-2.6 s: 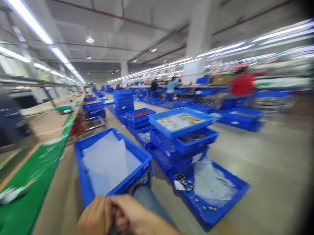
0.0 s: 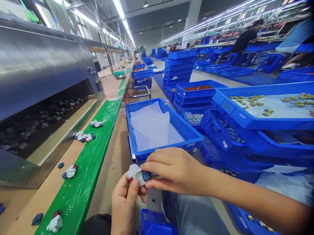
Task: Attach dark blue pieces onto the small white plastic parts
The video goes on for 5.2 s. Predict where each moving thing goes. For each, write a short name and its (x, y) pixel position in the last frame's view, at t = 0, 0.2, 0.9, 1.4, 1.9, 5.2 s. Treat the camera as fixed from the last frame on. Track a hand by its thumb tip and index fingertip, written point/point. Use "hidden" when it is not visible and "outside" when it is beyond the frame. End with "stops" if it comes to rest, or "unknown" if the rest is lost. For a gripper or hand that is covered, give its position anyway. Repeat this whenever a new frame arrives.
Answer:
white plastic part with red accent: (135, 174) (136, 175) (134, 178) (133, 180) (141, 197) hidden
left hand: (137, 177)/(139, 175) (137, 179)/(141, 179) (136, 180)/(139, 185) (135, 181)/(138, 184) (142, 199)/(135, 183) unknown
right hand: (148, 185)/(143, 170) (148, 188)/(146, 172) (156, 215)/(169, 191) (170, 219)/(180, 208) (143, 183)/(149, 202) unknown

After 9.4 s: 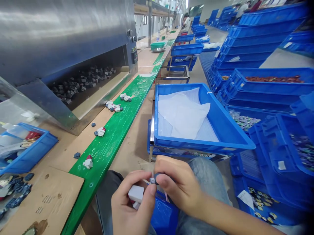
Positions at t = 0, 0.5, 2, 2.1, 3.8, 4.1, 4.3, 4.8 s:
white plastic part with red accent: (136, 195) (135, 197) (128, 189) (128, 191) hidden hidden hidden hidden
dark blue plastic piece: (156, 178) (153, 179) (145, 174) (145, 175) outside outside outside (40, 206)
left hand: (155, 179)/(151, 174) (148, 182)/(151, 183) (141, 175)/(142, 177) (140, 177)/(141, 177) unknown
right hand: (158, 176)/(160, 185) (150, 164)/(164, 189) (145, 177)/(142, 173) (144, 177)/(142, 172) outside (29, 229)/outside (33, 228)/outside (43, 209)/(40, 206)

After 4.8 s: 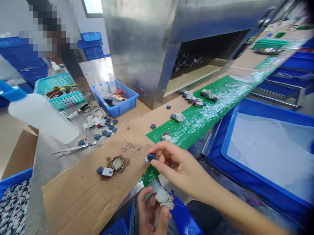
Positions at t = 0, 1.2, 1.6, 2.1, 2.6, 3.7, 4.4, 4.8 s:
white plastic part with red accent: hidden (254, 222) outside (238, 219) (232, 203) (248, 213) (237, 213) (222, 203)
dark blue plastic piece: (151, 157) outside outside (276, 228) (245, 210) hidden (268, 221) (242, 205)
right hand: (153, 161)/(151, 156) outside outside outside/(283, 234) outside/(266, 194) outside/(247, 206) (268, 220)/outside (237, 194)/(256, 218)

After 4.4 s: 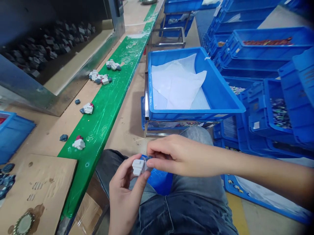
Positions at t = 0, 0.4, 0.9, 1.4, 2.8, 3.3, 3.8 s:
white plastic part with red accent: (139, 167) (134, 164) (133, 175) (138, 178) (152, 198) (147, 200) (155, 197)
dark blue plastic piece: (148, 161) (142, 156) (143, 164) (132, 166) (151, 183) (151, 189) hidden
left hand: (148, 168)/(138, 154) (141, 165)/(133, 155) (144, 170)/(137, 159) (123, 159)/(132, 152) unknown
right hand: (145, 162)/(159, 164) (138, 150)/(152, 158) (141, 174)/(153, 169) (143, 194)/(135, 165) outside/(134, 161) outside/(131, 180) outside/(142, 177)

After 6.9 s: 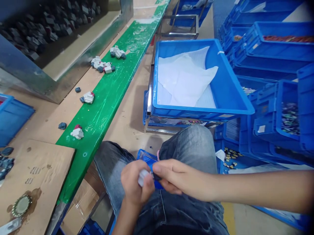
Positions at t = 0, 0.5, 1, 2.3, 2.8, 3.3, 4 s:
white plastic part with red accent: (143, 177) (137, 171) (144, 171) (141, 181) (141, 170) (150, 169) (143, 169)
left hand: (147, 170)/(150, 172) (143, 165)/(145, 168) (144, 157)/(149, 169) (146, 180)/(146, 177) (146, 158)/(147, 171) (155, 154)/(153, 167) (136, 154)/(142, 166)
right hand: (152, 168)/(165, 183) (145, 161)/(158, 175) (150, 169)/(166, 177) (152, 162)/(162, 189) (158, 176)/(158, 174) (157, 169)/(159, 166) (145, 168)/(151, 167)

